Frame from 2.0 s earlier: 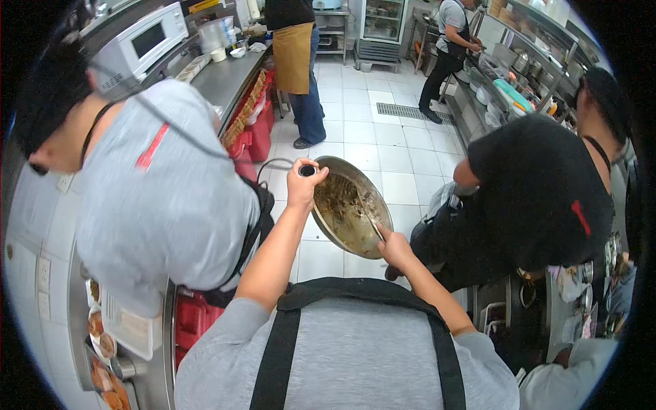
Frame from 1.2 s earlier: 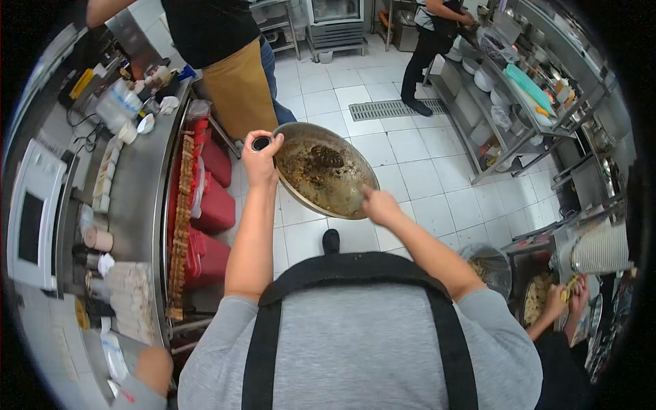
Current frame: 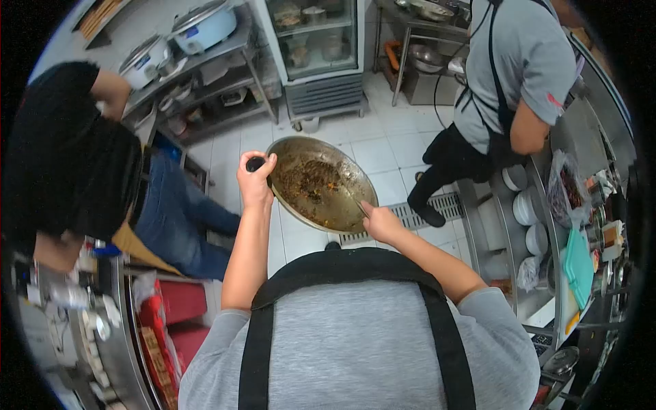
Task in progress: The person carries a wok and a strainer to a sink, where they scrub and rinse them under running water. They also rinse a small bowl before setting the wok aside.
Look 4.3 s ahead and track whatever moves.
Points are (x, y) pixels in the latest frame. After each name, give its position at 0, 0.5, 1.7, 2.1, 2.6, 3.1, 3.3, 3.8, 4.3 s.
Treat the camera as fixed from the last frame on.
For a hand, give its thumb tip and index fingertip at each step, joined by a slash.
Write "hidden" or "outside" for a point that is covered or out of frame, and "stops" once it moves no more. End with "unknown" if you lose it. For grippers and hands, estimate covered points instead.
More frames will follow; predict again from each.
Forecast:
dirty metal wok: (321, 186) (350, 45) (463, 1) (466, 5) (463, 13) (464, 17) (461, 23) stops
long-handled metal strainer: (332, 180) (364, 44) outside outside (476, 9) (466, 19) (464, 23) stops
left hand: (274, 156)/(261, 155) (330, 19)/(321, 17) outside outside outside (456, 10)/(454, 9) (452, 20)/(448, 19) (451, 26)/(445, 25) (452, 26)/(445, 25)
right hand: (368, 218)/(367, 203) (376, 73)/(377, 72) outside (484, 3)/(483, 4) (484, 16)/(483, 17) (476, 25)/(474, 26) (472, 28)/(470, 27) (469, 27)/(464, 27) (471, 23)/(467, 23)

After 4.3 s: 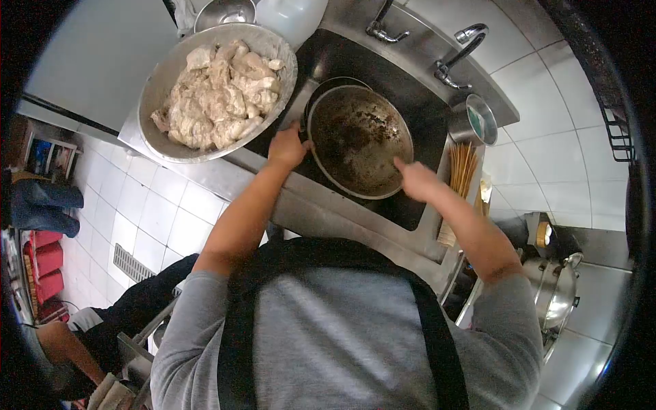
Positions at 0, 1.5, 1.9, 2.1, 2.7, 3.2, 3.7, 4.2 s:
long-handled metal strainer: (367, 146) (370, 126) (379, 126) (366, 133) (380, 134) (387, 122) (385, 118) (383, 128)
left hand: (310, 143)/(297, 127) (316, 150)/(309, 131) (319, 155)/(310, 136) stops
right hand: (407, 174)/(399, 162) (364, 162)/(367, 147) (379, 166)/(381, 153) (378, 193)/(380, 171) (395, 183)/(392, 159) (419, 163)/(407, 143) (411, 150)/(405, 132) (406, 159)/(407, 145)

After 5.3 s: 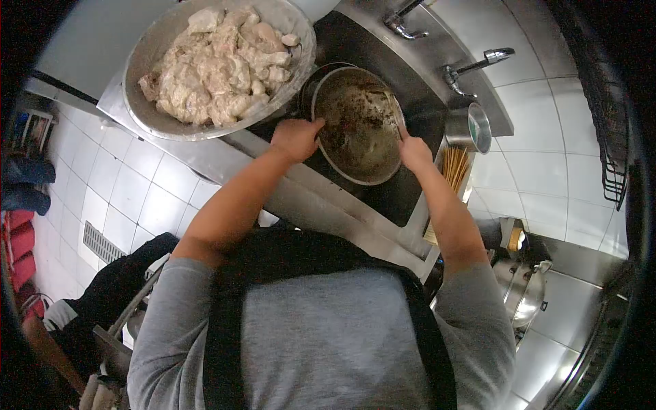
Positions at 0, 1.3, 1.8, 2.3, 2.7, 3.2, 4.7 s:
long-handled metal strainer: (383, 106) (369, 139) (357, 142) (359, 130) (361, 135) (386, 119) (367, 153)
right hand: (401, 146)/(404, 130) (377, 183)/(379, 169) (389, 181)/(390, 170) (384, 164)/(387, 151) (385, 171)/(386, 156) (397, 152)/(398, 141) (397, 205)/(394, 185)

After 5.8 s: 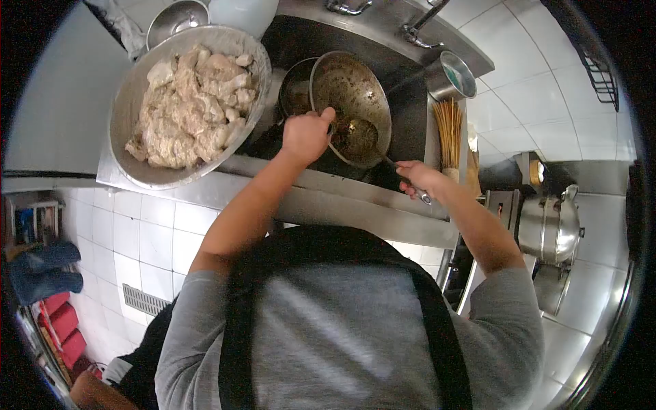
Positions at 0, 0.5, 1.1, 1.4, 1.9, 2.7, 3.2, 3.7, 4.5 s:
long-handled metal strainer: (363, 140) (370, 114) (451, 122) (561, 193) (507, 174) (455, 135) (383, 112) (383, 112) (334, 99)
left hand: (330, 134)/(326, 120) (347, 147)/(353, 134) (310, 157)/(303, 134) (308, 154)/(299, 132) (298, 156)/(291, 131) (329, 174)/(326, 160) (295, 180)/(288, 167) (362, 67)/(364, 67) (314, 146)/(312, 144)
right hand: (399, 171)/(396, 164) (396, 147)/(394, 151) (449, 168)/(439, 165) (535, 222)/(527, 209) (484, 195)/(491, 189) (465, 184)/(455, 170) (430, 51)/(436, 39) (355, 56)/(351, 59) (329, 83)/(326, 83)

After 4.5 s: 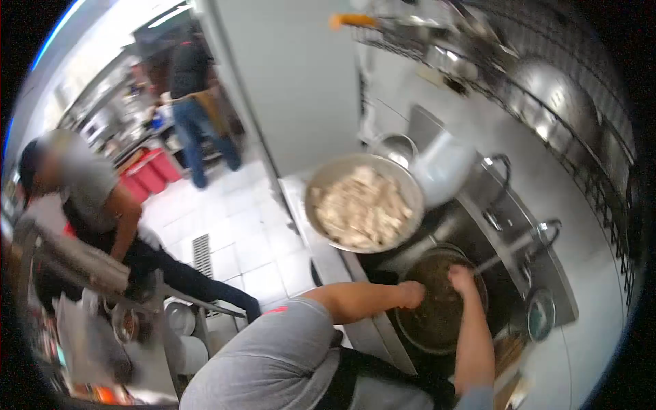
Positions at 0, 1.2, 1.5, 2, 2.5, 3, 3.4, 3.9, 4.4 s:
long-handled metal strainer: (441, 282) (455, 252) (482, 255) (477, 254) (484, 283) (498, 293) (492, 292) (489, 306) (498, 296)
green and blue sponge: (536, 319) (536, 319) (536, 319) (536, 319) (536, 319) (538, 313) (503, 291) (497, 283) (506, 290)
left hand: (404, 304)/(404, 302) (407, 270)/(417, 261) (441, 273)/(444, 264) (470, 279)/(468, 281) (473, 293)/(455, 301) (478, 306)/(477, 308) (478, 313)/(480, 309) (480, 317)/(484, 316) (485, 311)/(485, 305)
right hand: (449, 271)/(448, 270) (485, 241)/(481, 247) (513, 229)/(508, 238) (482, 250)/(498, 238) (485, 252)/(488, 256) (532, 313)/(536, 304) (493, 300)/(505, 287) (486, 291)/(492, 283) (517, 274)/(508, 272)

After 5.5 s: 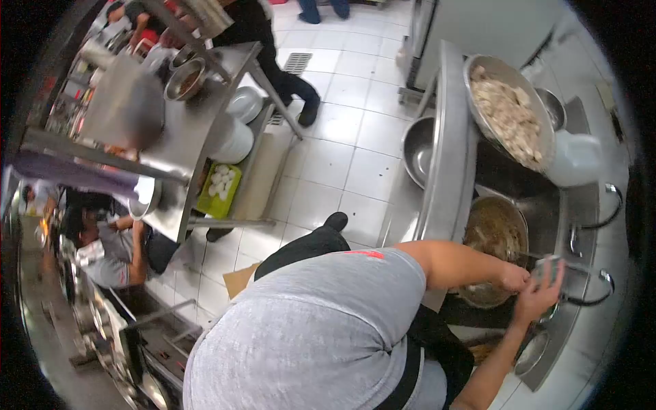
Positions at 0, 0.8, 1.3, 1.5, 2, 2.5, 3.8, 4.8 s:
long-handled metal strainer: (543, 275) (544, 237) (491, 227) (500, 217) (498, 223) (513, 238) (552, 251) (538, 267)
green and blue sponge: (548, 268) (518, 281) (482, 250) (497, 235) (486, 250) (528, 236) (494, 263) (548, 352)
left hand: (524, 298)/(516, 297) (541, 281)/(541, 201) (507, 234)/(509, 205) (508, 228)/(511, 195) (509, 232)/(519, 205) (526, 231)/(536, 222) (565, 243)/(574, 227) (572, 248)/(571, 250)
right hand: (538, 271)/(549, 259) (534, 262)/(536, 248) (494, 238)/(502, 224) (497, 226)/(509, 215) (496, 241)/(504, 225) (522, 230)/(531, 231) (486, 268)/(499, 257) (582, 242)/(579, 248)

